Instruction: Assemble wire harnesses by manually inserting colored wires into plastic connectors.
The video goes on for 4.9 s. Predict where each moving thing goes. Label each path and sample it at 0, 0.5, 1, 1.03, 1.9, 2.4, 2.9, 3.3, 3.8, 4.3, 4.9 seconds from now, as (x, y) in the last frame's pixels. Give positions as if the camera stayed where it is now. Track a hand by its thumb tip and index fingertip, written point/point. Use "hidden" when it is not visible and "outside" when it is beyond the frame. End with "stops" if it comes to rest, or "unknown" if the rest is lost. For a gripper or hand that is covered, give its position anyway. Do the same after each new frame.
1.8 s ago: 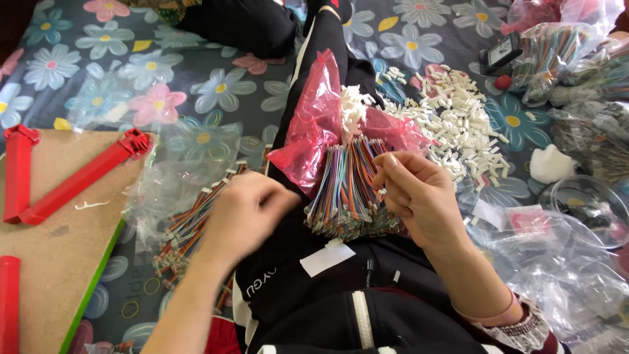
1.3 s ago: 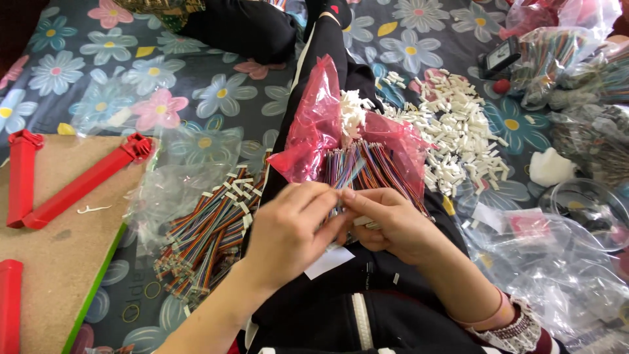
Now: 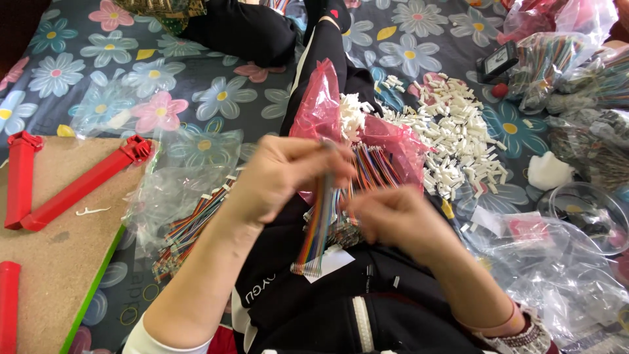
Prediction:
multicolored ribbon wire strip: (317, 214) (323, 235) (325, 234) (325, 230) (321, 212) (319, 227) (294, 227) stops
small white plastic connector: hidden hidden hidden hidden hidden (365, 193) (357, 204) (355, 206) stops
handful of white plastic connectors: hidden hidden hidden hidden (385, 195) (389, 214) (398, 221) (399, 224) hidden hidden hidden
left hand: (343, 157)/(351, 155) (368, 205)/(368, 208) (370, 197)/(373, 198) (368, 198)/(371, 199) (354, 178)/(359, 179) (357, 204)/(362, 205) (345, 220)/(347, 222) (342, 221)/(341, 223) stops
right hand: (353, 209)/(345, 217) (373, 173)/(363, 178) (371, 172)/(363, 175) (372, 171)/(363, 176) (381, 185)/(361, 160) (367, 191)/(355, 179) (365, 208)/(355, 200) (364, 210)/(354, 202) (358, 209)/(353, 199) stops

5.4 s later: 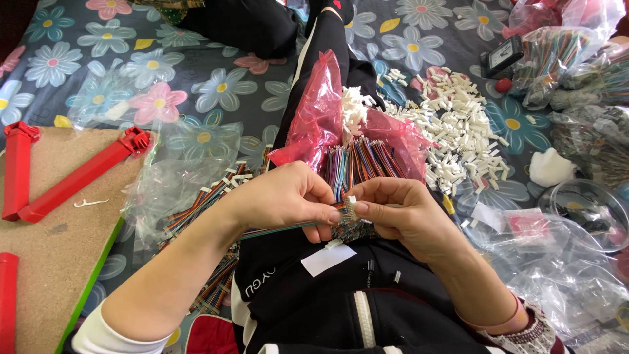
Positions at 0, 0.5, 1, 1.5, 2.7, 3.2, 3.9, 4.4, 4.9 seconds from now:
multicolored ribbon wire strip: (293, 226) (293, 227) (307, 220) (338, 202) hidden hidden hidden hidden hidden
multicolored ribbon wire strip: hidden hidden hidden hidden hidden (339, 180) (332, 156) (301, 173) (312, 242)
handful of white plastic connectors: hidden (391, 207) (387, 207) hidden hidden (374, 226) hidden hidden hidden
left hand: (337, 220)/(340, 223) (337, 219)/(340, 222) (334, 212)/(340, 226) (340, 209)/(340, 224) (319, 207)/(316, 198) (346, 213)/(336, 205) (341, 188)/(351, 186) (292, 134)/(308, 135) (358, 214)/(357, 220)
right hand: (355, 208)/(351, 201) (352, 209)/(350, 202) (348, 204)/(348, 197) (351, 201)/(352, 194) (395, 157)/(386, 157) (348, 196)/(331, 214) (337, 221)/(340, 222) (330, 231)/(332, 231) (356, 178)/(343, 188)

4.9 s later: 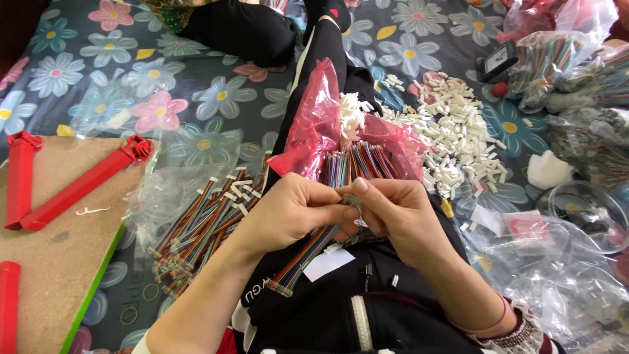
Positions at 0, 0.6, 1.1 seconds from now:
multicolored ribbon wire strip: (312, 248) (315, 243) (311, 227)
left hand: (357, 219)/(356, 225) (355, 208)/(356, 209) (349, 194)/(354, 201)
right hand: (354, 184)/(341, 193) (358, 180)/(349, 183) (374, 190)/(353, 168)

